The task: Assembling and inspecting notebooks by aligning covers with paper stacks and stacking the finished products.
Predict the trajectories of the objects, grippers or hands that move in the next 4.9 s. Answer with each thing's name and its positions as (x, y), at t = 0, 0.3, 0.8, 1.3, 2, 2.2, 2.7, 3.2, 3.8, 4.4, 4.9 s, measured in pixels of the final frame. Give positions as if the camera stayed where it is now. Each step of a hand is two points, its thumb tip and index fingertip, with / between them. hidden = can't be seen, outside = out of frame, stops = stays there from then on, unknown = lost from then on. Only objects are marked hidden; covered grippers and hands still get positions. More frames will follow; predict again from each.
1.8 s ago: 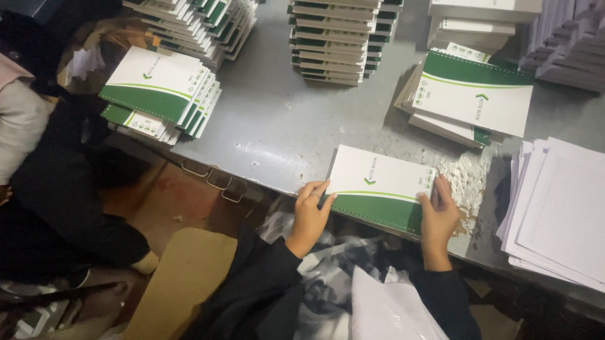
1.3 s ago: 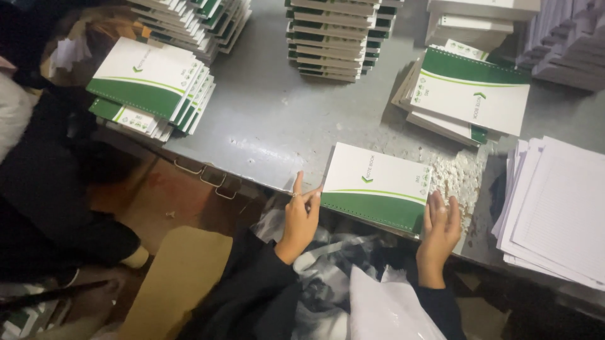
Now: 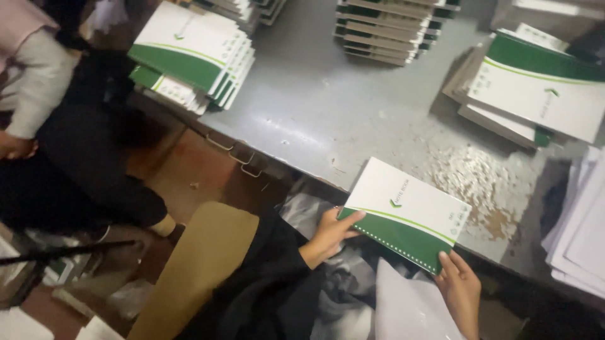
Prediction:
green and white notebook: (405, 215) (402, 214) (383, 220) (319, 212) (180, 50) (174, 48) (164, 47) (152, 47) (155, 45) (169, 47) (173, 44)
left hand: (363, 213)/(362, 208) (360, 213)/(360, 207) (330, 197)/(335, 188) (278, 173)/(283, 168) (105, 93)/(147, 94) (135, 83)/(137, 84) (139, 81)/(141, 84) (138, 81)/(139, 83) (142, 79)/(142, 82) (148, 81)/(152, 83) (132, 91)/(148, 99)
right hand: (443, 256)/(445, 249) (439, 256)/(442, 248) (450, 225)/(449, 195) (338, 197)/(330, 181) (224, 57)/(231, 49) (216, 53)/(225, 48) (200, 51)/(211, 49) (198, 94)/(197, 71) (201, 94)/(197, 73) (206, 102)/(201, 68) (477, 111)/(505, 85)

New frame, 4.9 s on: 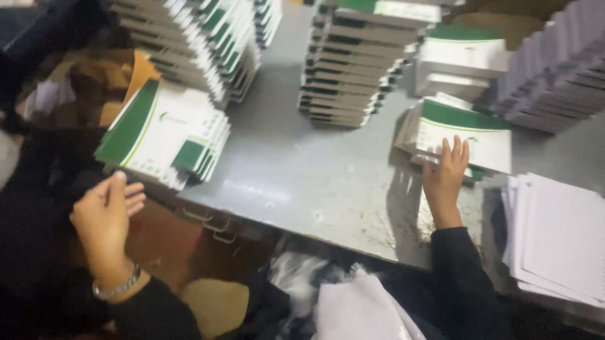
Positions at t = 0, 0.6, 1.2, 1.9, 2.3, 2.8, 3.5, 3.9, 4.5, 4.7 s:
green and white front cover: (465, 135) (455, 136) (460, 134) (388, 229) (403, 216) (433, 219) (306, 218) (312, 215) stops
stack of punched notebook pages: hidden hidden hidden (356, 223) (366, 228) (389, 234) stops
left hand: (123, 177)/(137, 182) (303, 233)/(310, 226) (318, 248)/(326, 243) (345, 221)/(353, 223) (363, 234)/(366, 233) (361, 242)/(362, 245) (295, 219)/(277, 213) (307, 236)/(301, 234) (375, 254)/(357, 252) (371, 256)/(358, 256)
right hand: (424, 160)/(439, 140) (415, 144)/(425, 132) (430, 132)/(434, 116) (419, 286)/(402, 269) (438, 255)/(452, 241) (460, 260)/(470, 253) (400, 287)/(407, 253) (423, 264)/(435, 241) (427, 267)/(433, 247) (422, 273)/(435, 245)

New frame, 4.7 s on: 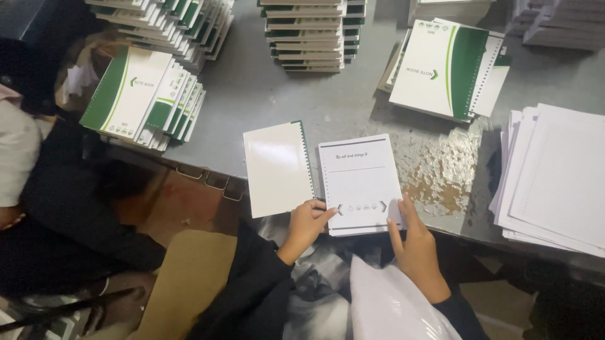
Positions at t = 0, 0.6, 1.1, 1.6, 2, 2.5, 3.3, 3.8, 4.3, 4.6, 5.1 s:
stack of punched notebook pages: (361, 185) (354, 190) (405, 180) (393, 194) (383, 198) (360, 199) (379, 169) (382, 180) (404, 178) (398, 173) (387, 179)
white punched back cover: hidden (387, 181) (355, 193) (354, 188) (339, 164) stops
left hand: (337, 208)/(328, 209) (345, 211)/(339, 213) (341, 225)/(343, 201) (317, 189)/(333, 192) (330, 193)/(347, 193) (342, 203)/(340, 185) (350, 182)/(349, 161) (359, 190)/(350, 162) (366, 193)/(362, 190) (373, 197)/(361, 189) (359, 198)/(353, 184)
right hand: (389, 224)/(405, 195) (376, 231)/(364, 214) (433, 206)/(433, 190) (427, 214)/(421, 197) (409, 222)/(407, 205) (410, 213)/(395, 210) (403, 194)/(411, 177) (399, 202)/(416, 184) (410, 195)/(419, 184) (408, 199)/(418, 196) (400, 210)/(409, 198)

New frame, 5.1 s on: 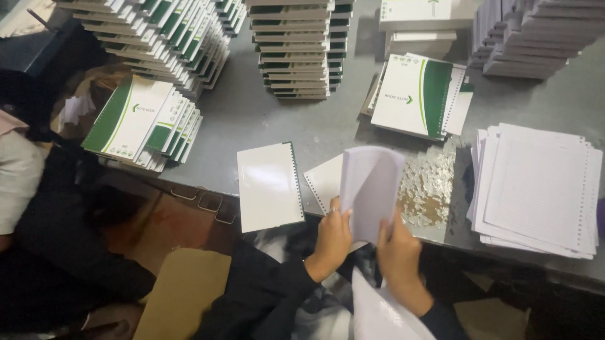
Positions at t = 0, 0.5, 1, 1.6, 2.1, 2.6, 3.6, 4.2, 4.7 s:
stack of punched notebook pages: (372, 192) (370, 209) (367, 201) stops
left hand: (346, 210)/(340, 198) (344, 206)/(336, 191) (375, 196)/(376, 193) (382, 192)/(386, 192) (382, 192)/(386, 191) (382, 191)/(385, 188) (384, 196)/(386, 191) stops
right hand: (385, 220)/(392, 209) (386, 212)/(400, 205) (396, 205)/(393, 204) (379, 210)/(399, 189) stops

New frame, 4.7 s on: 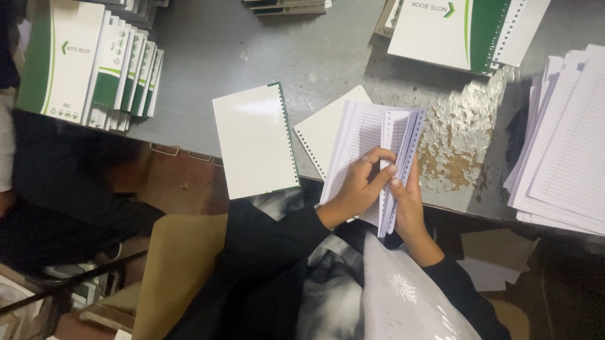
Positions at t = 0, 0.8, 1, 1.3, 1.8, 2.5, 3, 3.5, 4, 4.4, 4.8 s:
stack of punched notebook pages: (374, 164) (374, 165) (374, 165) (375, 165) (374, 165) (374, 165) (374, 165) (375, 167) (375, 172) (367, 203) (366, 190)
lined punched paper sheet: hidden hidden hidden hidden hidden hidden hidden hidden hidden (385, 147) (430, 124)
left hand: (396, 166)/(399, 161) (397, 167)/(399, 158) (395, 166)/(398, 158) (396, 167)/(399, 158) (394, 166)/(398, 157) (382, 163)/(393, 153) (393, 166)/(396, 159) (383, 162)/(385, 163) (378, 164)/(384, 144) (358, 168)/(337, 132) (348, 170)/(354, 153)
right hand: (393, 176)/(414, 146) (391, 177)/(414, 145) (391, 177)/(414, 145) (392, 175)/(415, 145) (392, 174)/(414, 143) (390, 177)/(413, 145) (389, 176)/(413, 144) (389, 175)/(421, 142) (382, 199)/(399, 165) (404, 189)/(409, 171) (480, 171)/(493, 164)

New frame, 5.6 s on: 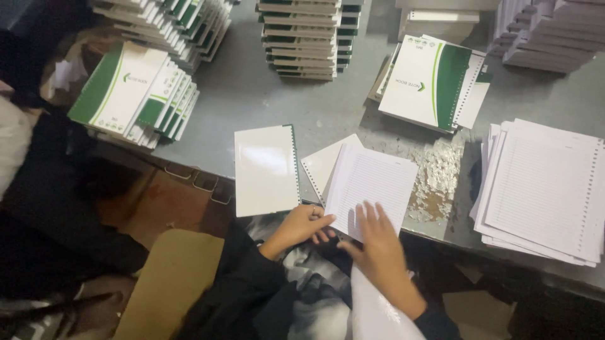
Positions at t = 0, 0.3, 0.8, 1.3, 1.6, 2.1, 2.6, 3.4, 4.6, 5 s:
stack of punched notebook pages: (372, 193) (383, 181) (447, 189) (370, 196) (379, 186) (372, 192) (371, 190) (370, 190) (363, 189) (363, 188)
white punched back cover: (323, 168) (323, 168) (349, 188) (341, 203) (341, 203) (341, 203) (341, 203) (341, 203) hidden hidden
left hand: (336, 217)/(327, 228) (344, 211)/(351, 205) (363, 220)/(354, 190) (340, 181)/(338, 172) (339, 178)/(328, 161) (329, 182)/(328, 163) (320, 180)/(327, 163) (317, 181)/(321, 169) (319, 182)/(316, 170) (322, 179)/(315, 169)
right hand: (350, 240)/(364, 207) (395, 223)/(394, 204) (478, 211)/(481, 194) (398, 204)/(408, 191) (409, 202)/(425, 181) (401, 211)/(409, 192) (395, 210)/(405, 193) (406, 214)/(409, 203) (399, 216)/(408, 212) (400, 216)/(408, 212)

